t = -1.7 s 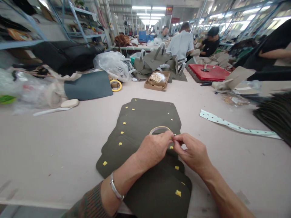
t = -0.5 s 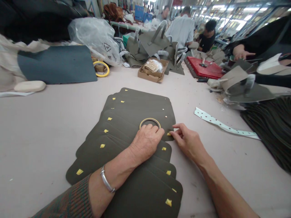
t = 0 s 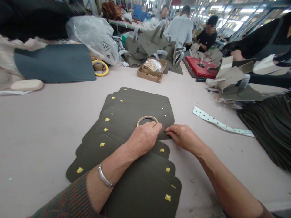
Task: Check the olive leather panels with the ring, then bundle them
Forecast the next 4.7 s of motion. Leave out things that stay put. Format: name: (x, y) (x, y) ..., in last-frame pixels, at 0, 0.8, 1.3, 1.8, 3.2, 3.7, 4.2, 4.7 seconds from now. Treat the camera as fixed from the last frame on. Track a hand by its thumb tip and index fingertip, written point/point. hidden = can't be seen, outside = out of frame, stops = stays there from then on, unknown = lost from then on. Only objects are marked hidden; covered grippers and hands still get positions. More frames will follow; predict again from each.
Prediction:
yellow tape roll: (148, 124) (152, 126) hidden hidden (148, 125) (145, 125) (151, 125) (154, 126)
left hand: (157, 131)/(158, 133) (162, 135)/(168, 123) unknown

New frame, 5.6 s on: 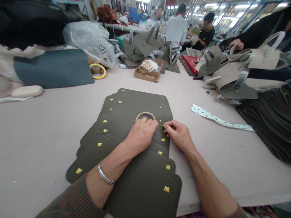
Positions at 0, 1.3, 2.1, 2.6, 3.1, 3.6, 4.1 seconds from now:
yellow tape roll: (145, 119) (141, 124) (139, 125) (146, 125) (148, 126) (145, 124) (140, 121)
left hand: (154, 129)/(154, 128) (151, 133)/(153, 131) (151, 131)/(151, 132) (155, 134)/(162, 120) (156, 134)/(160, 128) (154, 127)/(154, 131) (148, 129)/(150, 130)
right hand: (164, 126)/(164, 128) (162, 138)/(161, 134) (160, 138)/(161, 141) (166, 133)/(162, 130) (162, 134)/(159, 136) (159, 126)/(159, 129) (159, 126)/(159, 128)

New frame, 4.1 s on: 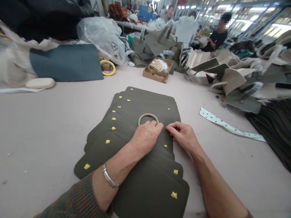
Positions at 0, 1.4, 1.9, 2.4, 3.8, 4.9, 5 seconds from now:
yellow tape roll: (148, 121) (145, 123) (155, 125) (157, 124) (153, 119) stops
left hand: (157, 130)/(158, 131) (157, 128)/(157, 130) (164, 132)/(171, 120) (164, 134)/(168, 129) (161, 127)/(162, 128) stops

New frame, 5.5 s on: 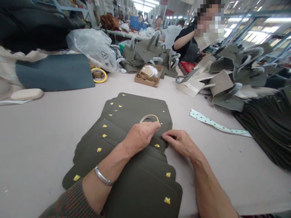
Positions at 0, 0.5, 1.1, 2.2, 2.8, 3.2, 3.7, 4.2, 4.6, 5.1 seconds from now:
yellow tape roll: (150, 122) (150, 125) (147, 125) (145, 119) (145, 120) (144, 119) (150, 119) (152, 122) (153, 121) (152, 118)
fanned stack of olive leather panels: (129, 153) (129, 151) (129, 151) (129, 151) (129, 151) (130, 148) (134, 147) (131, 147) stops
left hand: (156, 131)/(160, 128) (157, 133)/(161, 122) (156, 130)/(156, 132) (153, 127)/(154, 129) (152, 128)/(153, 129) (153, 126)/(154, 127) (159, 125)/(162, 121) (161, 129)/(162, 118) (161, 129)/(163, 125) (163, 126)/(162, 130)
right hand: (166, 136)/(162, 139) (163, 132)/(159, 131) (163, 130)/(161, 132) (163, 125)/(161, 127) (166, 124)/(164, 125) (162, 126)/(161, 127) (163, 132)/(161, 135) (165, 129)/(161, 126) (168, 127)/(165, 130) (166, 123)/(166, 126)

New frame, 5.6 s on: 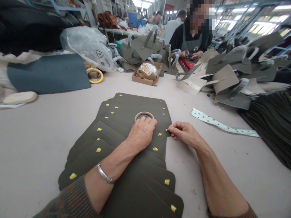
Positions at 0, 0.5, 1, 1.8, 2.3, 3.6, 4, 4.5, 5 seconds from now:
yellow tape roll: (145, 119) (145, 122) (145, 122) (151, 122) (152, 123) (146, 122) (146, 123) (144, 122) (150, 121)
left hand: (153, 128)/(154, 127) (155, 130)/(156, 130) (155, 130)/(156, 130) (158, 128)/(163, 125) (160, 130)/(166, 120) (154, 131)/(155, 133) (153, 131)/(154, 133) (155, 128)/(156, 130) (159, 128)/(162, 124)
right hand: (168, 128)/(170, 132) (168, 131)/(167, 134) (169, 129)/(168, 126) (167, 134)/(167, 139) (166, 130)/(162, 130) (167, 122)/(166, 125) (169, 122)/(169, 123) (167, 124)/(164, 125) (167, 127)/(163, 123)

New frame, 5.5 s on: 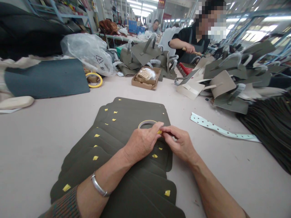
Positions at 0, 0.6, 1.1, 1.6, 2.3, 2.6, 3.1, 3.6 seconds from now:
yellow tape roll: (149, 127) (149, 128) (150, 127) (145, 127) (143, 124) (143, 124) (149, 127) (150, 127)
left hand: (159, 135)/(162, 125) (159, 135)/(160, 132) (159, 135)/(159, 138) (152, 136)/(155, 138) (151, 133)/(153, 133) (151, 131)/(153, 131) (157, 134)/(164, 121) (158, 133)/(160, 132)
right hand: (165, 134)/(160, 132) (166, 134)/(163, 135) (168, 127)/(169, 129) (166, 127)/(167, 131) (167, 127)/(167, 131) (167, 131)/(165, 134) (166, 134)/(162, 131) (165, 133)/(163, 135)

